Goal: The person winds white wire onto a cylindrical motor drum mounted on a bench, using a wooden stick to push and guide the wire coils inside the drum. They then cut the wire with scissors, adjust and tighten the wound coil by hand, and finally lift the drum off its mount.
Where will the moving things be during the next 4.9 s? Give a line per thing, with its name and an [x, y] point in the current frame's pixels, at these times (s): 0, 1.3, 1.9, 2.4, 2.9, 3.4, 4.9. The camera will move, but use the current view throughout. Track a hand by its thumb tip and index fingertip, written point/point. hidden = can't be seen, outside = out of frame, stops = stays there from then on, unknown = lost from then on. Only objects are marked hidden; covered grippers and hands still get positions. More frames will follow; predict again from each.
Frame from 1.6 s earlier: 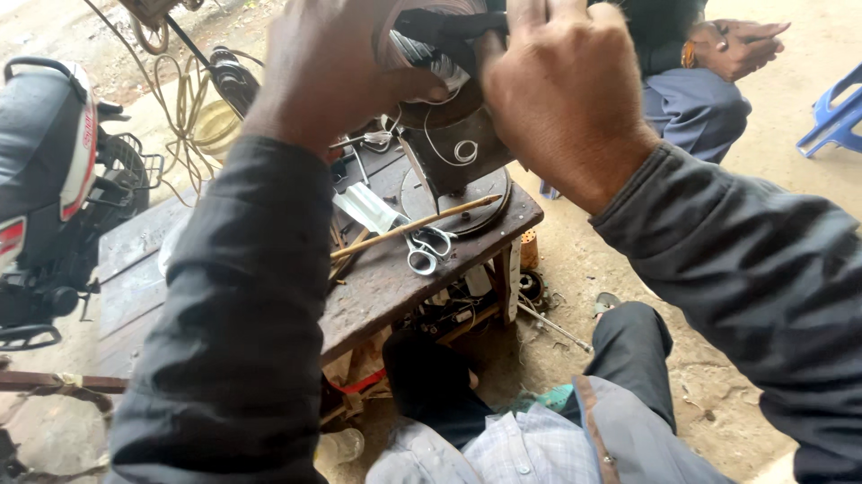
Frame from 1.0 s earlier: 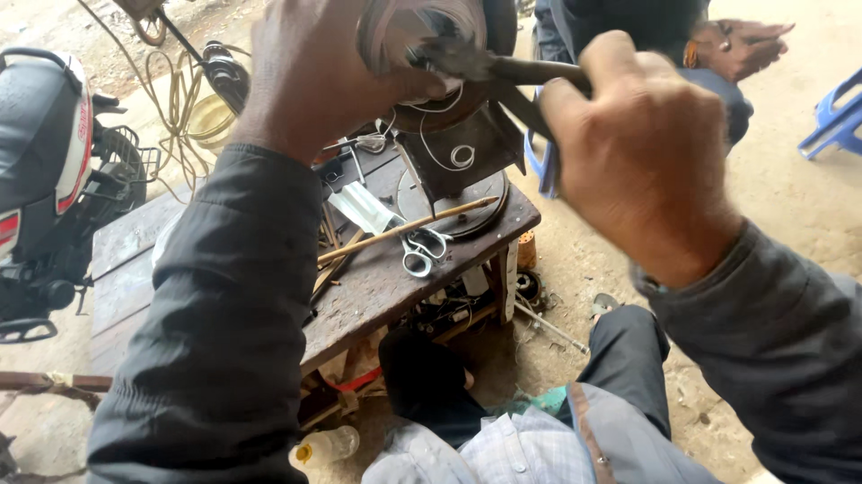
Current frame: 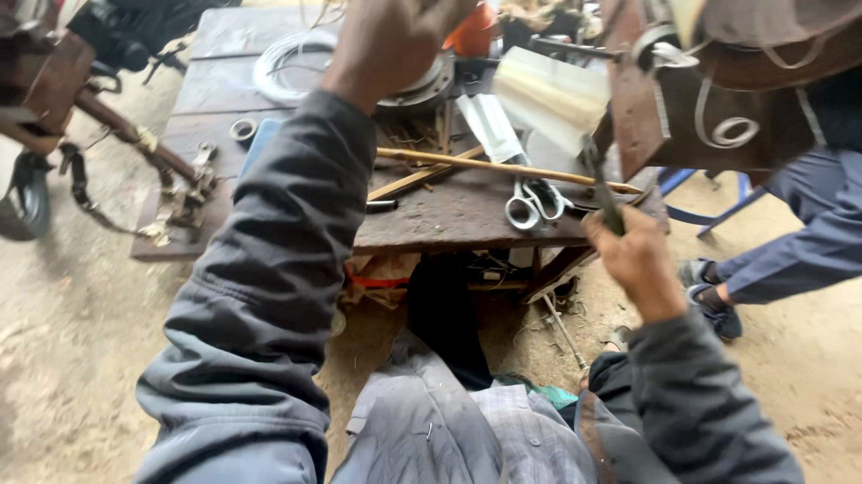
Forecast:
cylindrical motor drum with white wire windings: [761, 34] [761, 34] [761, 34] [761, 34] outside hidden outside
metal pliers: [602, 188] [578, 170] stops
short thin wooden stick: hidden [444, 121] [574, 201] outside [793, 153] [730, 143] [810, 195]
left hand: [445, 27]/[436, 30] [431, 153]/[423, 155] [571, 202]/[581, 193] [783, 48]/outside outside unknown
right hand: [583, 228]/[593, 232] [543, 225]/[546, 209] [587, 252]/[583, 228] outside [815, 223]/[852, 223] [753, 203]/[793, 204] outside/[861, 263]

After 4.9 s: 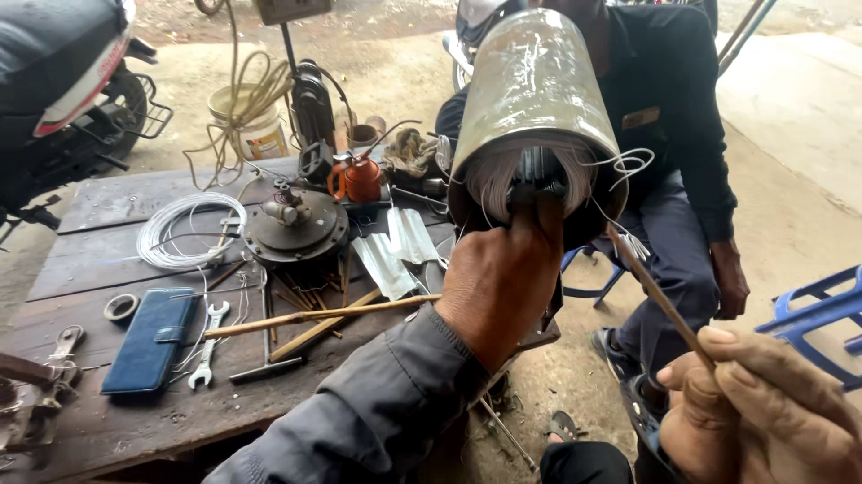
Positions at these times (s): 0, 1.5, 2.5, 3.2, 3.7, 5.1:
cylindrical motor drum with white wire windings: [536, 128] [562, 126] [567, 132] [577, 182] [577, 182] [549, 138]
short thin wooden stick: [660, 298] [560, 210] hidden hidden hidden hidden
left hand: [539, 243]/[540, 194] [563, 288]/[563, 241] [587, 250]/[571, 240] [383, 314]/[373, 318] [354, 268]/[349, 266] [553, 272]/[541, 263]
right hand: [745, 384]/[714, 351] [576, 235]/[579, 223] [637, 327]/[647, 323] [478, 371]/[471, 354] [443, 371]/[437, 338] [662, 307]/[669, 309]

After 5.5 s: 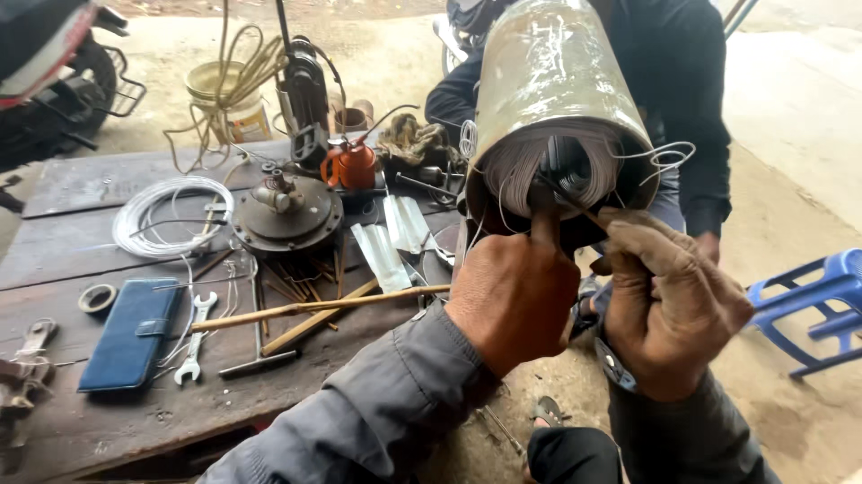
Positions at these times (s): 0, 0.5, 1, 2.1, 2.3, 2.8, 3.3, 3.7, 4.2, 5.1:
cylindrical motor drum with white wire windings: [559, 118] [565, 113] [567, 121] [556, 117] [562, 128] [577, 163] [578, 171] [583, 173] [572, 170] [583, 157]
short thin wooden stick: [582, 210] [573, 205] [554, 213] hidden hidden hidden hidden hidden hidden hidden
short thin wooden stick: hidden hidden hidden hidden hidden hidden hidden hidden [321, 233] [542, 294]
folded white insulation sheet: [381, 257] [381, 257] [381, 257] [381, 257] [381, 257] [381, 257] [381, 257] [381, 257] [347, 244] [350, 249]
left hand: [550, 297]/[543, 270] [562, 287]/[555, 270] [532, 394]/[502, 394] [482, 181]/[507, 102] [470, 168]/[476, 95] [236, 236]/[239, 221] [347, 269]/[346, 271] [358, 273]/[347, 266] [321, 260]/[316, 254] [492, 272]/[493, 221]
right hand: [615, 231]/[622, 226] [599, 227]/[604, 218] [577, 269]/[561, 251] [553, 235]/[541, 187] [557, 229]/[555, 217] [607, 202]/[603, 210] [591, 231]/[600, 228] [597, 246]/[609, 233] [590, 280]/[608, 250] [594, 346]/[611, 332]

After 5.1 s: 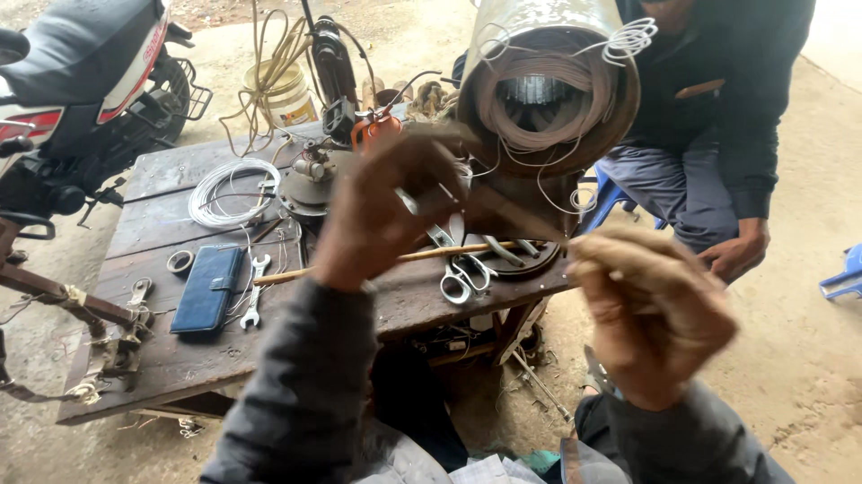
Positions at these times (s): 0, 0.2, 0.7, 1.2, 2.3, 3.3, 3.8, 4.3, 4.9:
cylindrical motor drum with white wire windings: [550, 78] [550, 78] [545, 82] [546, 73] [553, 59] [552, 55] [538, 67] [537, 73] [540, 66]
short thin wooden stick: [523, 218] [576, 214] [601, 205] [576, 161] [539, 128] hidden hidden hidden hidden
left hand: [479, 203]/[478, 156] [489, 94]/[478, 29] [468, 87]/[457, 57] [494, 181]/[464, 176] [510, 210]/[493, 205] [472, 269]/[452, 265] [471, 303]/[456, 300] [468, 298]/[455, 294] [482, 208]/[474, 178]
right hand: [572, 263]/[587, 248] [610, 243]/[631, 242] [623, 240]/[650, 245] [588, 195]/[613, 199] [552, 150]/[572, 155] [523, 163]/[530, 151] [513, 194]/[518, 144] [520, 165]/[519, 130] [532, 162]/[537, 155]

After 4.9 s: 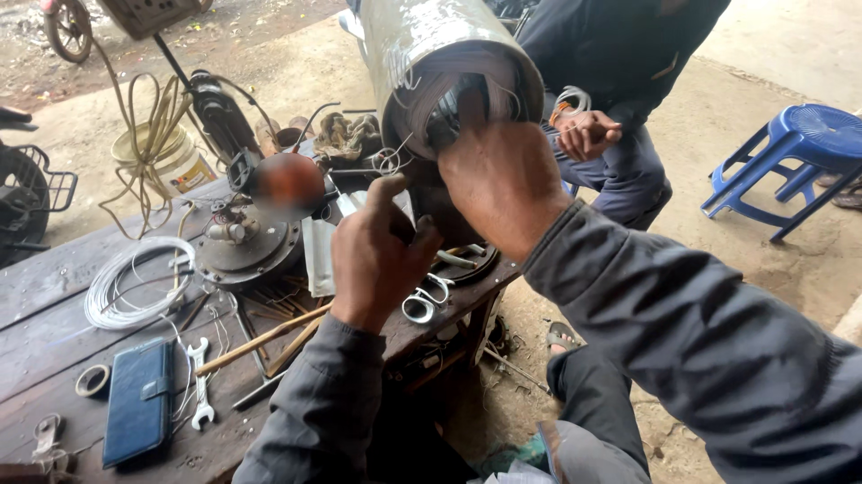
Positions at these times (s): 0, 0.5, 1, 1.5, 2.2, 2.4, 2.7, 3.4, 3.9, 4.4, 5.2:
cylindrical motor drum with white wire windings: [451, 74] [444, 68] [444, 68] [443, 94] [533, 105] [512, 108] [501, 99] [496, 97] [493, 95] [499, 104] [504, 97]
left hand: [435, 224]/[418, 197] [414, 246]/[403, 204] [454, 171]/[434, 149] [413, 158]/[347, 74] [434, 108]/[439, 76] [440, 133]/[417, 125] [476, 190]/[465, 157] [485, 186]/[475, 137] [486, 185]/[476, 130] [485, 185]/[477, 128] [461, 201]/[460, 134]
right hand: [468, 166]/[471, 159] [488, 199]/[484, 166] [595, 136]/[619, 111] [511, 162]/[537, 78] [583, 199]/[604, 155] [596, 170]/[588, 142] [539, 174]/[538, 146] [534, 138]/[534, 123] [550, 134]/[512, 126] [519, 151]/[517, 128] [493, 153]/[490, 129]

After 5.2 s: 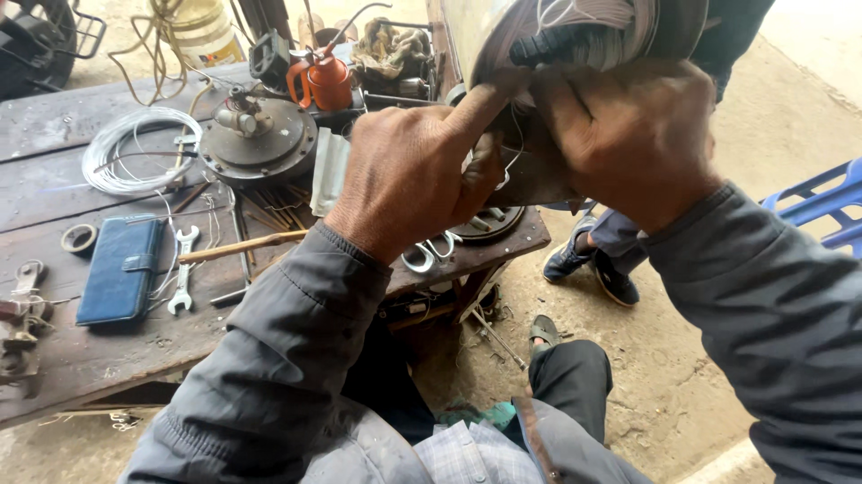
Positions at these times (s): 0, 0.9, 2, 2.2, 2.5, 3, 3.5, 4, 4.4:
cylindrical motor drum with white wire windings: [572, 38] [580, 35] [572, 29] [559, 15] [556, 10] [575, 21] [574, 28] [574, 28] [554, 17]
left hand: [487, 151]/[509, 71] [491, 151]/[520, 69] [509, 175]/[502, 150] [515, 150]/[491, 135] [523, 122]/[509, 119] [536, 137]/[534, 116] [478, 179]/[428, 143] [483, 161]/[444, 134] [495, 165]/[496, 98]
right hand: [540, 104]/[544, 75] [547, 108]/[545, 76] [550, 174]/[561, 137] [579, 156]/[584, 101] [584, 125]/[555, 78] [581, 122]/[574, 94] [655, 176]/[676, 164] [592, 148]/[603, 147] [574, 165]/[617, 122]

